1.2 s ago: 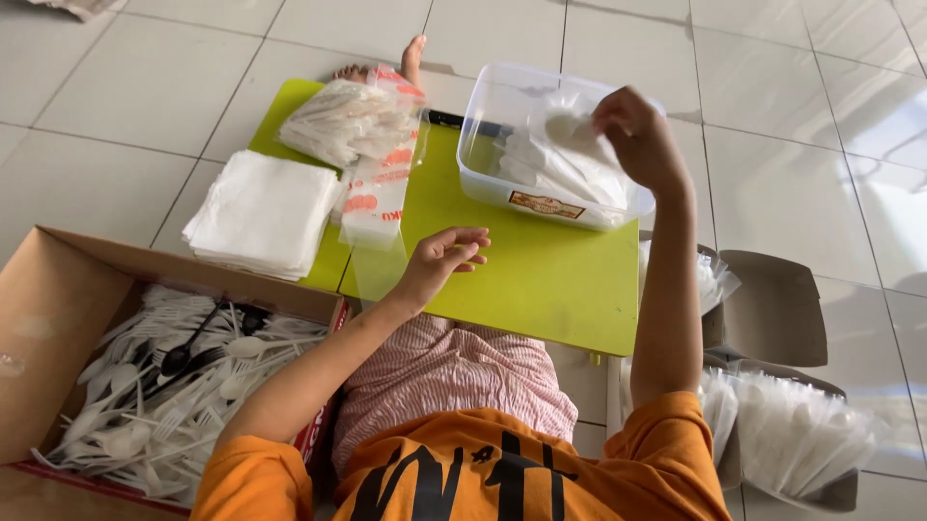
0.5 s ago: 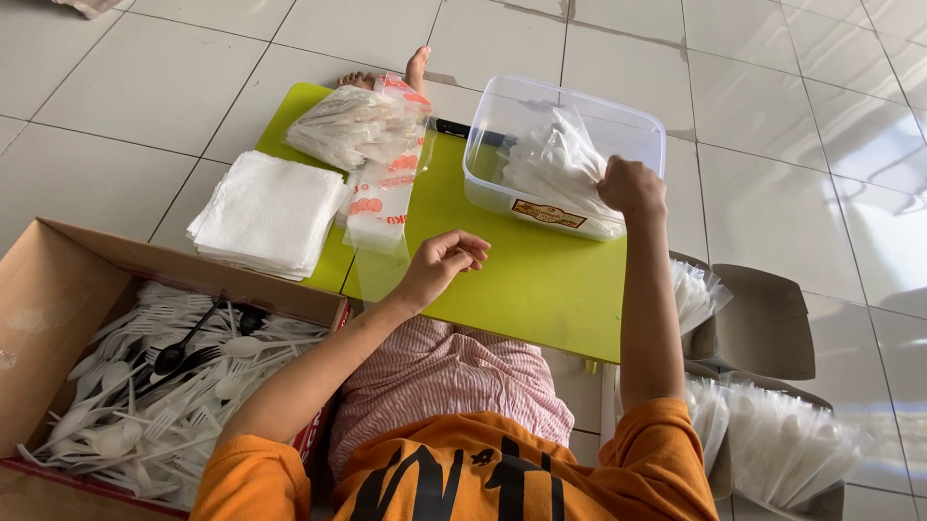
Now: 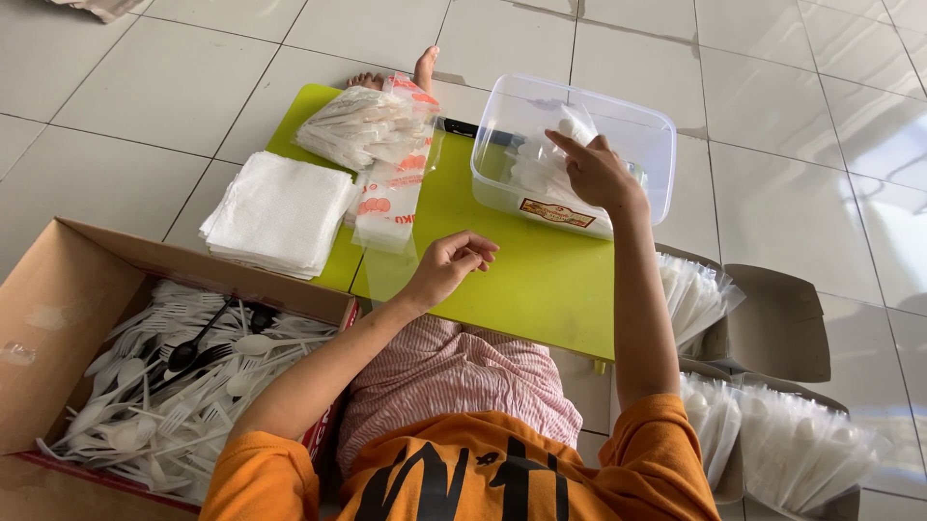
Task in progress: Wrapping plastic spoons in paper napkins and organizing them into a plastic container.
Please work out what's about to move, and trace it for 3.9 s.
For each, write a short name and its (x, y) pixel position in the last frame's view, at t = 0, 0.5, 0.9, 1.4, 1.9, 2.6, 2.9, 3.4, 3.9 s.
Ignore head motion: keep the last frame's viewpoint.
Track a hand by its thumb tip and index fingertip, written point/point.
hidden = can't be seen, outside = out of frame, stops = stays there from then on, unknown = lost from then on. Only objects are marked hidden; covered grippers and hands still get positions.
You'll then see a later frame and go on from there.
white paper napkin: (280, 207) (280, 207) (280, 207) (280, 207) (280, 207) (284, 197) (276, 191) (268, 181) (298, 177)
left hand: (481, 258)/(498, 249) (479, 259)/(495, 252) (481, 258)/(496, 254) (424, 263)/(434, 242) (359, 249)/(370, 221) (330, 235)/(313, 213) (297, 225)/(304, 221) (281, 214)/(288, 199) (313, 220)/(329, 201)
right hand: (573, 161)/(553, 137) (568, 154)/(560, 158) (543, 165)/(542, 164) (518, 156)/(524, 123) (401, 321)/(387, 276) (368, 275)/(374, 223) (375, 276)/(372, 233) (504, 254)/(493, 227) (529, 245)/(512, 232)

